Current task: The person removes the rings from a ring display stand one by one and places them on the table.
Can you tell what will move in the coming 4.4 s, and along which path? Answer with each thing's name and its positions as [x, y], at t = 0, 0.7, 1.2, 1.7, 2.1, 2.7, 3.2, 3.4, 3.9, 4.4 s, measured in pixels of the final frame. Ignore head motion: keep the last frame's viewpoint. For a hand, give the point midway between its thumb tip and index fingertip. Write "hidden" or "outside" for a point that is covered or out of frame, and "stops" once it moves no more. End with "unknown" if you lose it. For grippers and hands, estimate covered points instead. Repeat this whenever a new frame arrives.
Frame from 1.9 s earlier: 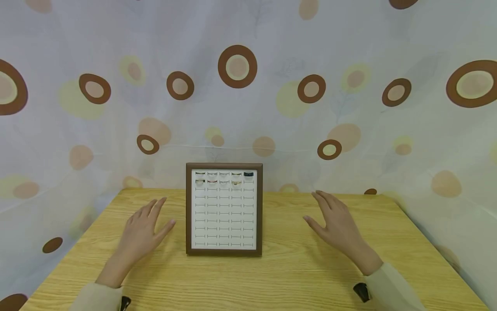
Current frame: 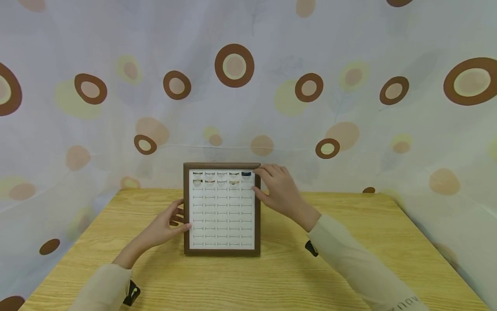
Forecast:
black ring: [246, 174] [246, 174] [246, 174] [247, 174] [247, 174] [247, 174] [247, 174] [250, 173] [265, 182] [277, 204]
right hand: [258, 179] [252, 175] [251, 174] [251, 174] [251, 173] [252, 174] [254, 176] [257, 175] [271, 184] [283, 206]

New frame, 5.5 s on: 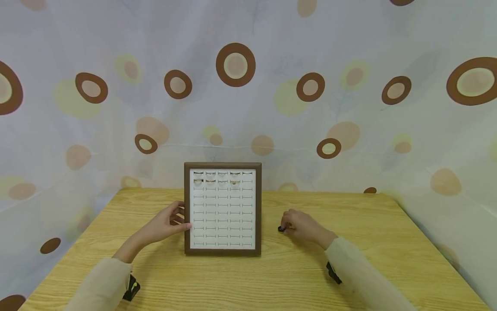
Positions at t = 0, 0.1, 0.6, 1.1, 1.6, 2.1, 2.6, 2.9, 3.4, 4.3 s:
right hand: [287, 228] [288, 228] [290, 227] [285, 213] [281, 195] [270, 184] [252, 181] [245, 181] [241, 181] [240, 182]

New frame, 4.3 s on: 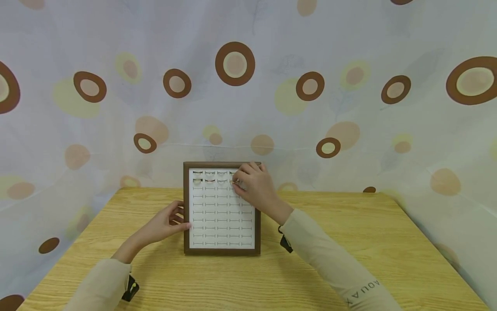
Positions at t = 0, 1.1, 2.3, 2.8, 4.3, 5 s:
gold ring: [235, 181] [234, 180] [273, 195] [288, 215] [291, 228] [291, 229]
right hand: [240, 181] [240, 180] [278, 196] [292, 215] [296, 229] [290, 208]

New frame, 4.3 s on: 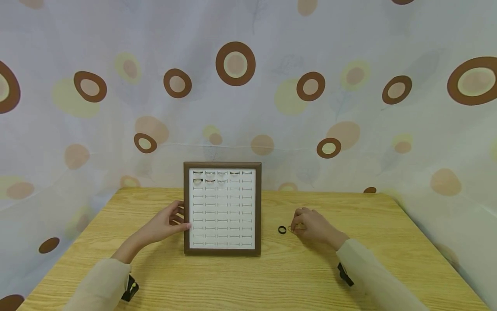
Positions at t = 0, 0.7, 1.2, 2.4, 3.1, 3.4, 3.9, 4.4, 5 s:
right hand: [296, 229] [291, 208] [280, 192] [244, 174] [242, 172] [242, 172] [242, 172] stops

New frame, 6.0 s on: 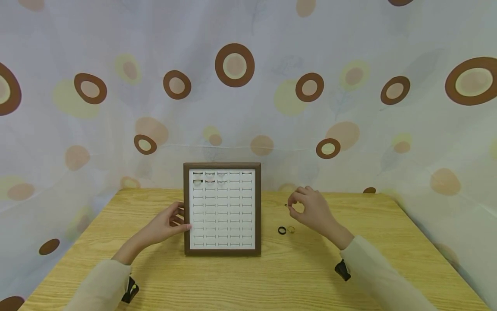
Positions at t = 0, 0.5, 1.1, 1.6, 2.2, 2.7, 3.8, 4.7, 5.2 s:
thin rose-gold ring: [287, 205] [304, 226] [303, 232] [304, 233] [303, 233] [303, 233] hidden hidden hidden
right hand: [293, 205] [309, 226] [308, 233] [307, 232] [299, 212] [283, 193] [241, 185] [228, 181] [228, 180]

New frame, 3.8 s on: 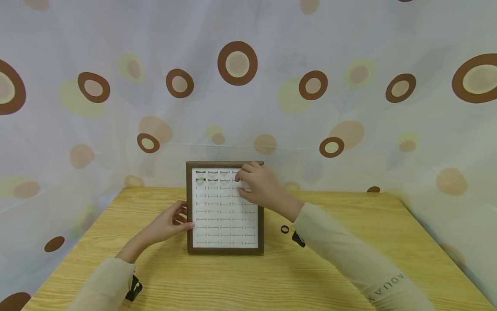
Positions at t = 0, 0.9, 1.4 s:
right hand: [244, 184] [231, 179] [231, 179]

